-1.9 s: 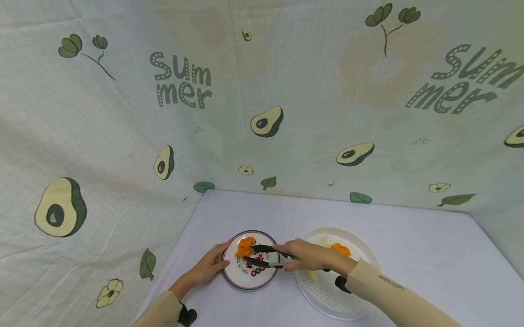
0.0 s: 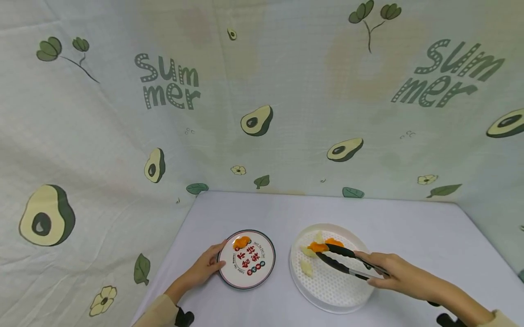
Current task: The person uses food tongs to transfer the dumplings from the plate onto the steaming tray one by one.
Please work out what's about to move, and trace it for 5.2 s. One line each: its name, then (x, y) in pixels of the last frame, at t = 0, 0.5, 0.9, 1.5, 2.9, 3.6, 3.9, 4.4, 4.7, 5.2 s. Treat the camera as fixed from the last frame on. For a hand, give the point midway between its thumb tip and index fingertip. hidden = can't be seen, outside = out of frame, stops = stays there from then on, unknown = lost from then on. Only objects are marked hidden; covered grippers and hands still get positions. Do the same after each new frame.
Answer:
black and steel food tongs: (363, 267) (376, 271) (376, 274) (375, 265) (289, 238) (274, 240) (274, 241) (273, 241) (274, 241) (285, 246)
orange dumpling: (318, 247) (333, 254) (333, 257) stops
right hand: (364, 271) (378, 277) (379, 280) (375, 268) (286, 242) (271, 242) (270, 244) (270, 244) (270, 244) (281, 248)

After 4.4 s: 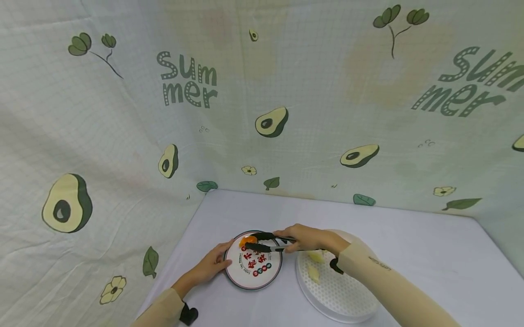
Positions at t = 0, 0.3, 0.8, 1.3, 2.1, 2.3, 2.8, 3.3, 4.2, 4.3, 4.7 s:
black and steel food tongs: (283, 243) (284, 243) (296, 249) (320, 259) (377, 281) (385, 285) (389, 292) (389, 295) (389, 287) (387, 283) (371, 284)
orange dumpling: (248, 241) (247, 240) (255, 244) (272, 249) (327, 264) (333, 268) (337, 277) stops
right hand: (279, 246) (280, 246) (292, 251) (316, 259) (378, 284) (383, 289) (387, 297) (388, 300) (389, 291) (387, 284) (366, 280)

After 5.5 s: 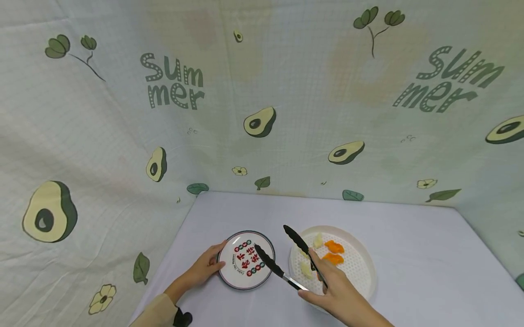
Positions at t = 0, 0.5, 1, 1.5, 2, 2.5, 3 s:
black and steel food tongs: (311, 281) (276, 287) (269, 289) (267, 290) stops
right hand: (305, 273) (273, 281) (266, 283) (263, 283) (262, 285) (263, 290) (263, 291)

